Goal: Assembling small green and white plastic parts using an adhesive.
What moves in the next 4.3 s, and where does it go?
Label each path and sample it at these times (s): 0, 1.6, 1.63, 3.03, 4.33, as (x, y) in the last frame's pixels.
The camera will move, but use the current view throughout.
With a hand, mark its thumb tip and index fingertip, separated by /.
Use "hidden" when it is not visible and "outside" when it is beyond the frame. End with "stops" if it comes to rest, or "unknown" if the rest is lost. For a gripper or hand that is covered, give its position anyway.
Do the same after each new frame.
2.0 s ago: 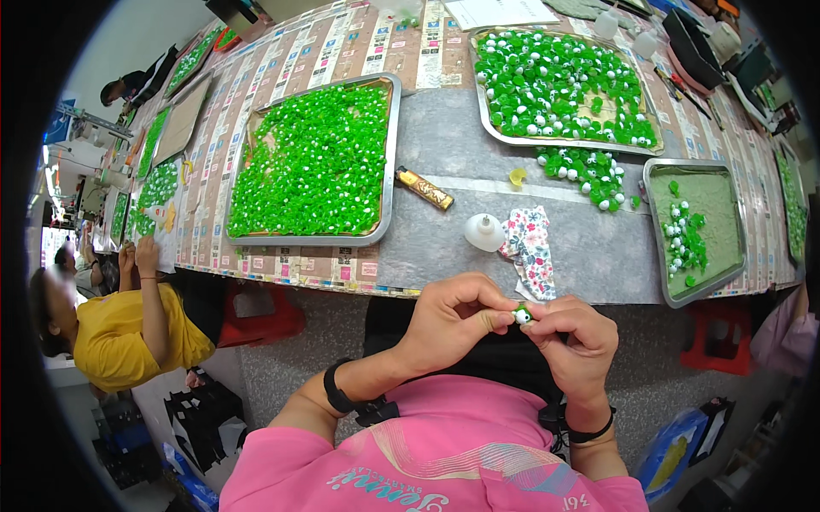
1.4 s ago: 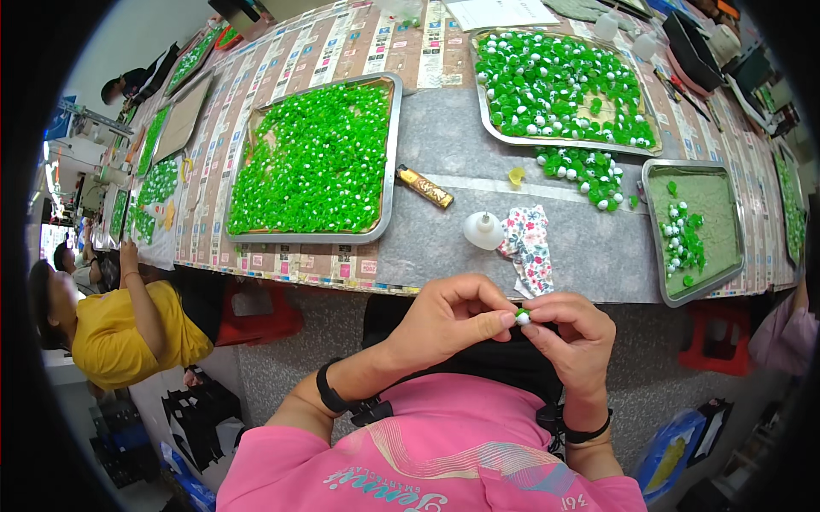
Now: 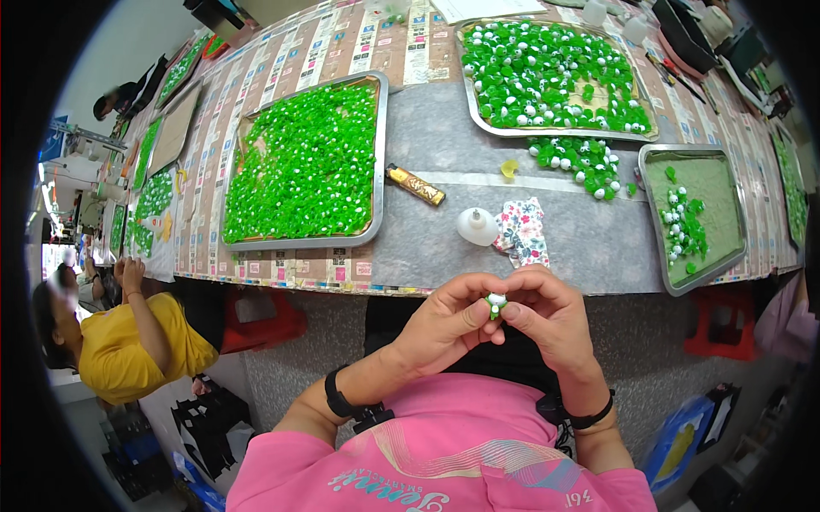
green and white plastic assembly: (496, 305) (499, 302) (499, 303) (711, 231) hidden
left hand: (483, 304)/(498, 287) (493, 309)/(501, 287) (495, 311)/(502, 289) (319, 188)/(316, 174) (395, 235)/(417, 239)
right hand: (507, 310)/(503, 287) (510, 312)/(500, 286) (509, 312)/(499, 286) (712, 239)/(720, 229) (477, 249)/(480, 205)

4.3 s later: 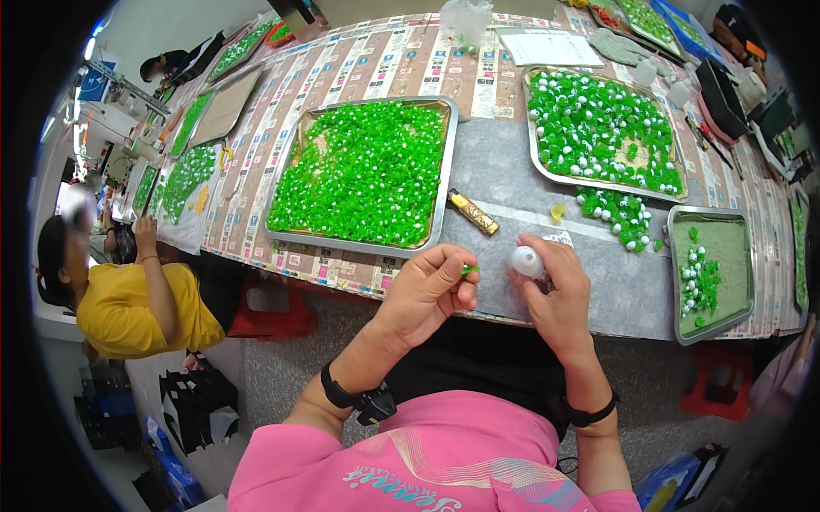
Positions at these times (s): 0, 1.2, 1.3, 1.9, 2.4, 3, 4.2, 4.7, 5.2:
translucent white glue bottle: (528, 262) (592, 327) (592, 327) (587, 327) (591, 329) (594, 325) (586, 329) (564, 297) (526, 267)
small green plastic part: (468, 270) (510, 295) (510, 295) (509, 297) (511, 296) (515, 294) (513, 301) (502, 305) (492, 314)
left hand: (452, 254)/(470, 261) (496, 288)/(509, 288) (497, 289)/(510, 288) (499, 291)/(511, 290) (500, 289)/(514, 293) (501, 287)/(514, 299) (505, 293)/(516, 299) (494, 296)/(505, 296) (481, 305)/(492, 301)
right hand: (518, 279)/(529, 240) (572, 341)/(595, 317) (572, 341)/(594, 317) (567, 341)/(589, 315) (571, 344)/(593, 317) (573, 338)/(596, 315) (564, 341)/(588, 319) (545, 308)/(566, 287) (530, 285)/(542, 253)

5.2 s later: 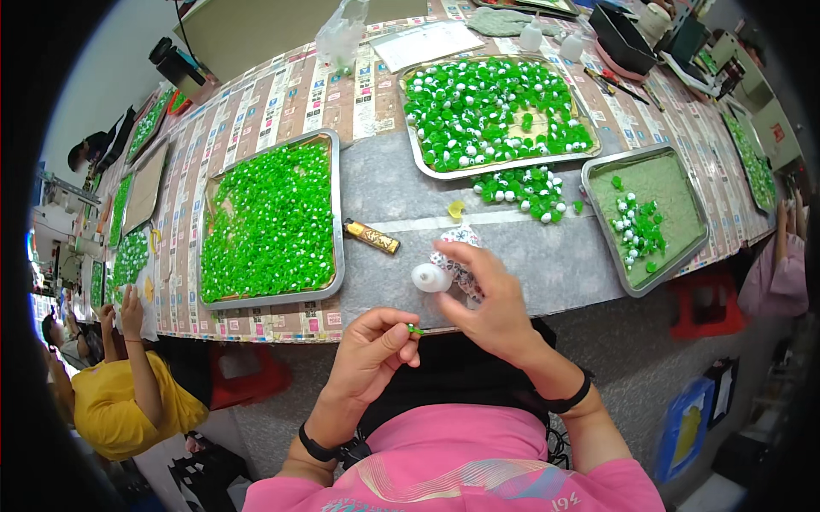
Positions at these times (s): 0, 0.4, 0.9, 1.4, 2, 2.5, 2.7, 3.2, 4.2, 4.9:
small green plastic part: (415, 330) (425, 334) (438, 336) (448, 330) (455, 330) (465, 329) (466, 328) (468, 335) (465, 342) (466, 348)
round white and green plastic part: hidden (535, 210) (524, 222) (459, 331) (462, 332) (467, 338) (468, 336) (472, 339) (466, 331) (464, 336)
left hand: (400, 325)/(412, 317) (410, 329)/(422, 323) (425, 333)/(436, 325) (430, 326)/(447, 319) (440, 327)/(453, 325) (452, 331)/(461, 333) (454, 334)/(460, 335) (456, 333)/(460, 331) (456, 339)/(465, 317) (458, 341)/(465, 325)
right hand: (445, 292)/(447, 258) (530, 214)/(534, 198) (522, 222)/(519, 210) (466, 340)/(462, 321) (467, 343)/(468, 326) (479, 344)/(476, 335) (480, 343)/(475, 336) (481, 347)/(478, 332) (479, 338)/(477, 318) (479, 339)/(478, 325)

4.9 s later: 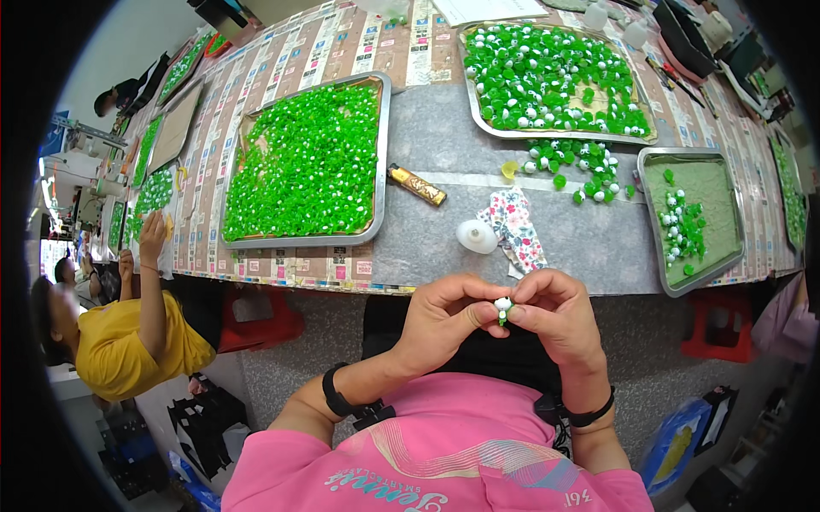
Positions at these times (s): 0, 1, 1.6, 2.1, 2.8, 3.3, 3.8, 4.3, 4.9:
translucent white glue bottle: (477, 236) (477, 236) (477, 236) (477, 239) (541, 298) (560, 305) stops
small green plastic part: hidden hidden (330, 183) (377, 219) (457, 279) (468, 279) (468, 277) (471, 277) (472, 272)
left hand: (495, 309)/(505, 293) (314, 184)/(311, 170) (324, 185)/(324, 183) (396, 259)/(397, 248) (450, 286)/(455, 269) (460, 285)/(462, 273) (462, 287)/(464, 270) (462, 283)/(465, 269) (461, 274)/(468, 269)
right hand: (517, 310)/(518, 295) (703, 232)/(713, 221) (603, 254)/(607, 242) (473, 258)/(478, 216) (520, 320)/(543, 265) (533, 322)/(562, 295) (534, 318)/(561, 290) stops

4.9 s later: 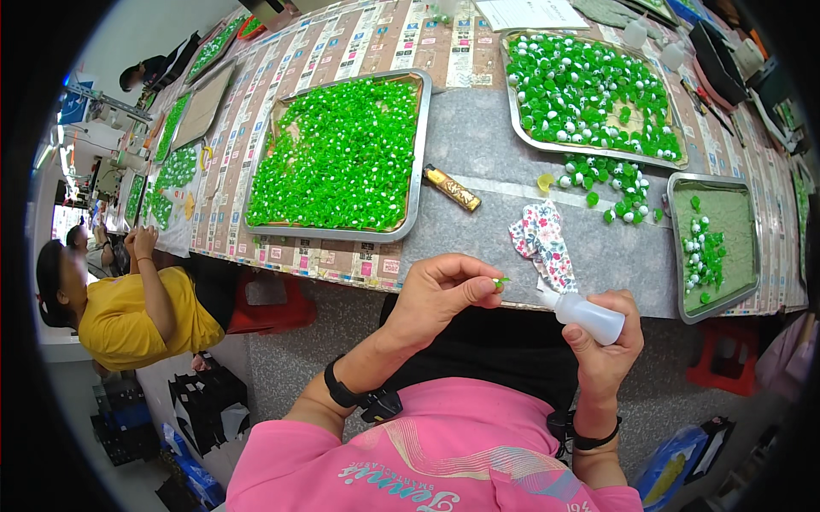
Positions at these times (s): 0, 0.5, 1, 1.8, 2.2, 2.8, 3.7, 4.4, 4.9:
translucent white glue bottle: (588, 317) (583, 317) (582, 319) (524, 271) (500, 254) stops
small green plastic part: (501, 280) (500, 282) (499, 284) (477, 283) (461, 288) (478, 305) (507, 316) (521, 320) (521, 328)
round white and green plastic part: hidden hidden hidden hidden hidden (567, 196) (514, 321) (521, 328) (522, 333)
right hand: (560, 331)/(591, 304) (556, 329)/(587, 303) (555, 332)/(584, 307) (517, 285)/(535, 256) (510, 282)/(523, 242) (570, 206)/(573, 191) (519, 334)/(523, 313) (528, 338)/(531, 328) (532, 339)/(536, 327)

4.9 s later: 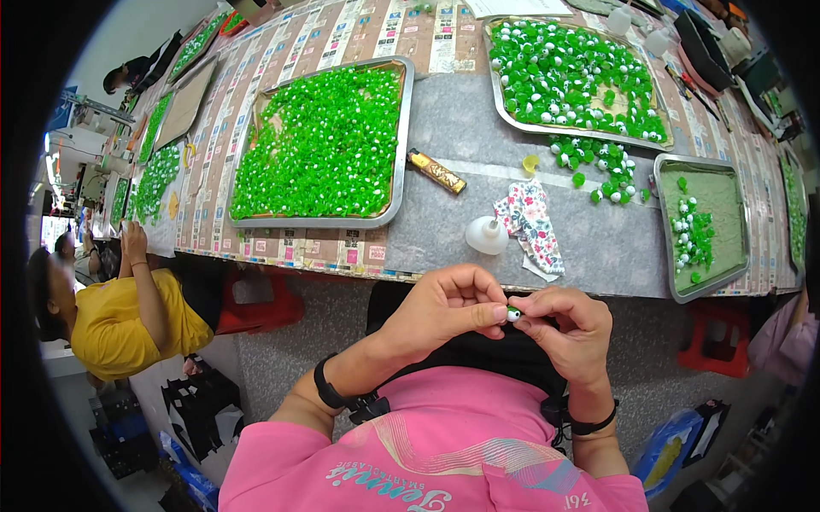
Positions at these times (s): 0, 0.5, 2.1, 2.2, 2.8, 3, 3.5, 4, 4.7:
translucent white glue bottle: (487, 236) (487, 236) (487, 236) (487, 236) (487, 236) (488, 235) (554, 281) (567, 302) (566, 301)
small green plastic part: hidden hidden hidden hidden (358, 164) (406, 213) (462, 259) (476, 266) (479, 266)
left hand: (500, 308)/(500, 303) (498, 297)/(505, 282) (360, 165)/(357, 158) (360, 166)/(357, 160) (357, 166)/(349, 163) (395, 212)/(399, 198) (452, 260)/(454, 249) (467, 270)/(467, 258) (470, 270)/(472, 260)
right hand: (524, 321)/(527, 309) (521, 316)/(521, 291) (626, 249)/(628, 238) (619, 250)/(621, 239) (538, 265)/(546, 240) (493, 255)/(504, 210) (531, 301)/(558, 249) (539, 320)/(570, 288) (539, 317)/(568, 287)

